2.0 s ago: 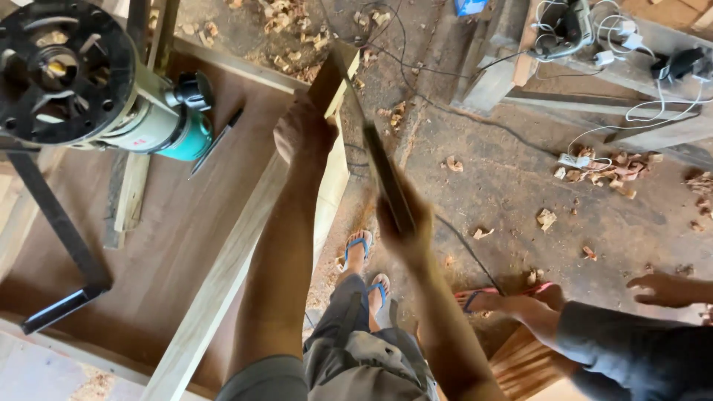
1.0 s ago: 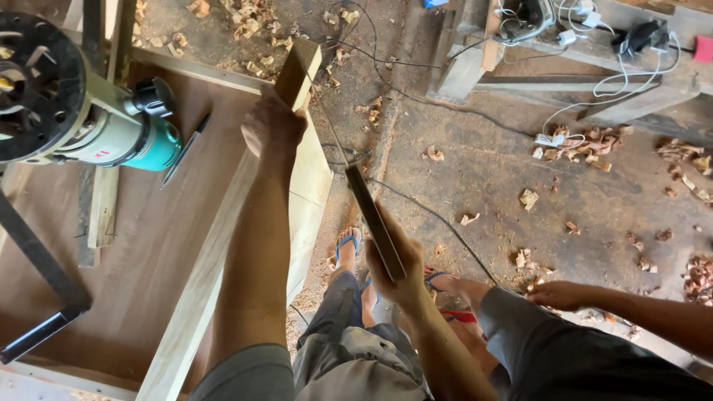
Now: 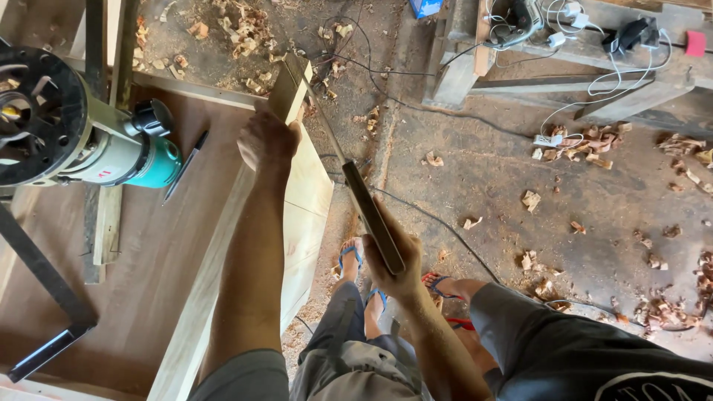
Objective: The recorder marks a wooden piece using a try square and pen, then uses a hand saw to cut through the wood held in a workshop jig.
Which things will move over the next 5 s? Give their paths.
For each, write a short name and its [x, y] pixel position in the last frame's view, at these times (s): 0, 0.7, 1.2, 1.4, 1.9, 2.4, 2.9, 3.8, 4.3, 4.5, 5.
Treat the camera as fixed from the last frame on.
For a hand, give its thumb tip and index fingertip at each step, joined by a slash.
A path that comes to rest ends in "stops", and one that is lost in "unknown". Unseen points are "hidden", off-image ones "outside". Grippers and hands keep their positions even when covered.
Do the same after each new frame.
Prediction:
hand saw: [344, 160] [334, 157] [353, 196] [309, 104] [307, 115] [328, 168] [308, 148] [361, 220] [344, 191] [357, 210] [367, 220]
long pale wooden batten: [216, 252] [220, 250] [215, 246] [213, 252] [218, 263] [219, 284] [220, 284] [223, 270] [221, 273] [224, 272] [229, 275]
left hand: [292, 124]/[261, 115] [297, 127]/[267, 119] [296, 126]/[267, 117] [298, 128]/[267, 116] [296, 130]/[268, 120] [284, 134]/[253, 123] [283, 134]/[254, 123] [297, 137]/[267, 129] [293, 137]/[261, 128] [294, 134]/[264, 130] [277, 134]/[259, 132]
right hand: [370, 236]/[377, 201] [362, 225]/[362, 195] [377, 255]/[370, 231] [345, 197]/[350, 161] [343, 191]/[342, 161] [361, 234]/[367, 206] [345, 214]/[347, 179] [387, 274]/[385, 240] [379, 251]/[370, 214] [388, 262]/[387, 232] [400, 273]/[398, 242]

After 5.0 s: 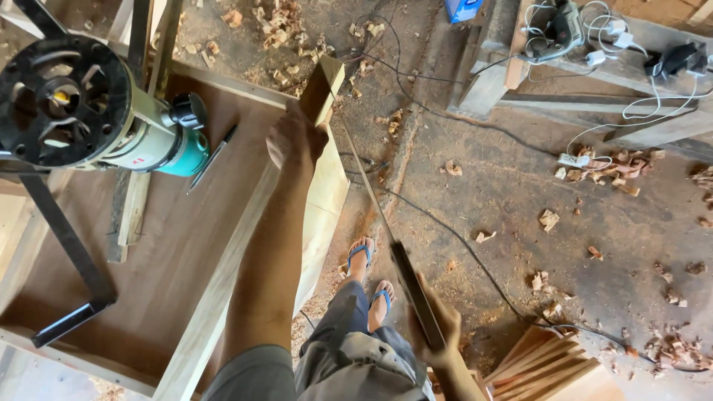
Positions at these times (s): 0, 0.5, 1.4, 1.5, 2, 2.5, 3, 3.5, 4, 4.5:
hand saw: [387, 225] [383, 222] [342, 102] [370, 193] [354, 163] [354, 134] [340, 110] [343, 112] [339, 109] [357, 154]
left hand: [309, 122]/[292, 115] [321, 125]/[292, 110] [324, 126]/[294, 105] [324, 126]/[292, 106] [320, 125]/[292, 109] [325, 129]/[297, 111] [320, 130]/[292, 114] [322, 132]/[295, 117] [320, 133]/[296, 119] [318, 127]/[293, 117]
right hand: [407, 283]/[414, 252] [403, 290]/[406, 263] [367, 184]/[370, 155] [385, 237]/[387, 208] [380, 235]/[382, 207] [378, 222]/[387, 191] [362, 200]/[370, 168] [367, 204]/[374, 174] [363, 194]/[369, 163] [375, 223]/[377, 197]

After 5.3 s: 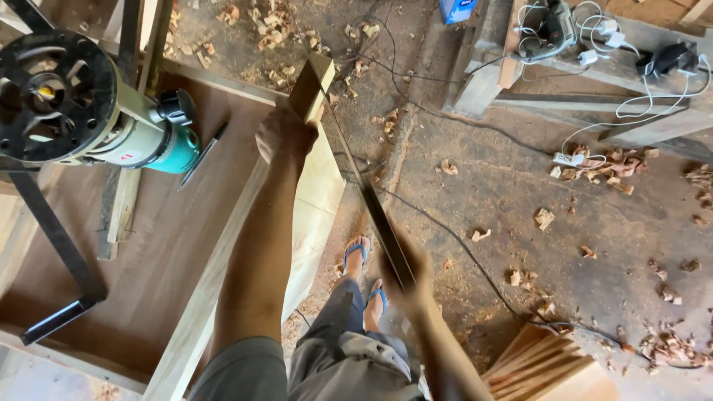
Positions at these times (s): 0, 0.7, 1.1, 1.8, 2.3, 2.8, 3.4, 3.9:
hand saw: [360, 179] [386, 212] [370, 193] [380, 215] [299, 97] [392, 170] [404, 179] [407, 120]
long pale wooden batten: [218, 250] [228, 240] [227, 245] [229, 255] [221, 278] [225, 263] [238, 240] [252, 196]
left hand: [313, 121]/[284, 108] [313, 107]/[288, 99] [312, 119]/[290, 108] [298, 123]/[284, 119] [297, 138]/[275, 126] [296, 144]/[277, 122] [314, 147]/[292, 123] [319, 144]/[296, 104]
right hand: [384, 242]/[389, 210] [405, 268]/[411, 241] [393, 250]/[393, 222] [406, 269]/[403, 244] [331, 164]/[337, 132] [426, 239]/[429, 215] [426, 244]/[427, 226] [430, 162]/[435, 141]

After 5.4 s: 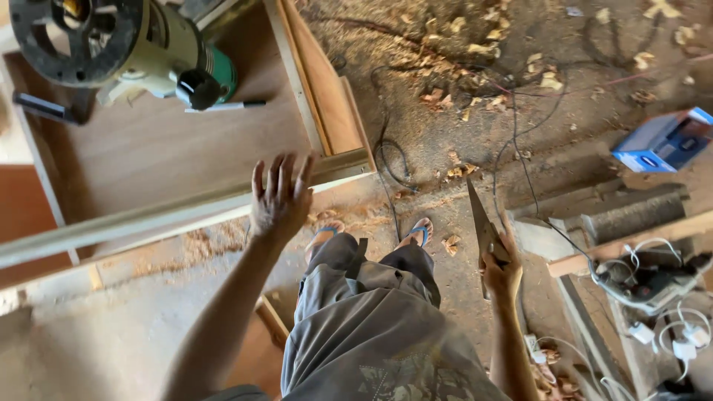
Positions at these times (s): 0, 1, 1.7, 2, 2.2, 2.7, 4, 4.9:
hand saw: [486, 232] [375, 290] [360, 301] [399, 215] [372, 265] [379, 247] [372, 227] [362, 277]
long pale wooden batten: [167, 212] [215, 216] [242, 205] [229, 193] [222, 189] [228, 184] [236, 188] [230, 188]
left hand: [314, 185]/[318, 155] [393, 164]/[388, 130] [412, 157]/[395, 122] [408, 150]/[397, 117] [403, 156]/[403, 124] [423, 154]/[414, 113] [411, 142]/[396, 103] [419, 143]/[405, 109]
right hand: [486, 253]/[499, 235] [339, 369]/[372, 361] [322, 364]/[352, 358] [353, 279]/[387, 269] [337, 319]/[363, 312] [333, 306]/[365, 300] [337, 288]/[364, 284] [328, 335]/[350, 331]

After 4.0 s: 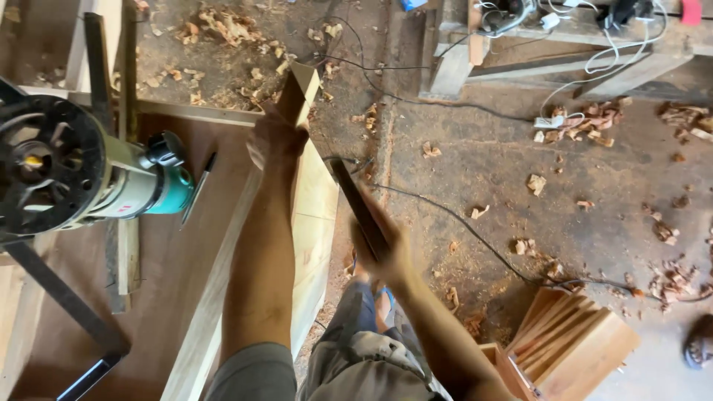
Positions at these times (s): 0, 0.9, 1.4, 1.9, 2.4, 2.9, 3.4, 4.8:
hand saw: [330, 155] [364, 202] [352, 235] [325, 154] [364, 218] [374, 255] [390, 270] [343, 152]
long pale wooden batten: [223, 254] [218, 256] [147, 386] [225, 294] [229, 286] [229, 285] [226, 289] [219, 308]
left hand: [304, 125]/[269, 113] [308, 120]/[278, 110] [281, 105]/[284, 108] [313, 155]/[290, 143] [322, 150]/[291, 142] [313, 142]/[290, 138] [311, 141]/[284, 133] [315, 147]/[295, 136]
right hand: [359, 225]/[367, 192] [394, 268]/[399, 238] [323, 318]/[307, 293] [346, 217]/[355, 180] [386, 287]/[385, 246] [398, 319]/[400, 281] [415, 337]/[418, 297] [365, 241]/[372, 208]

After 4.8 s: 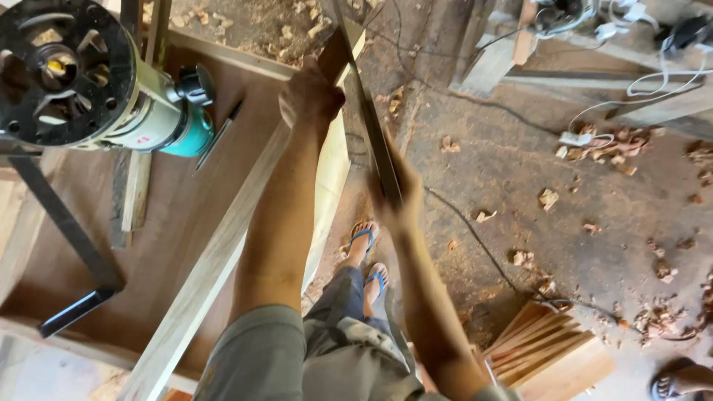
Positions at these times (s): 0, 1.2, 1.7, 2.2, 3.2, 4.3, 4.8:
hand saw: [363, 92] [386, 206] [372, 175] [362, 124] [355, 81] [355, 78] [346, 76]
long pale wooden batten: [226, 232] [227, 219] [216, 218] [223, 221] [212, 242] [222, 225] [217, 224]
left hand: [333, 91]/[315, 77] [324, 84]/[309, 75] [327, 90]/[308, 81] [321, 98]/[304, 85] [320, 86]/[304, 73] [328, 99]/[308, 84] [316, 96]/[300, 83]
right hand: [374, 187]/[386, 154] [395, 267]/[408, 236] [387, 238]/[399, 205] [375, 207]/[388, 173] [371, 183]/[381, 154] [371, 180]/[383, 147] [366, 184]/[380, 151]

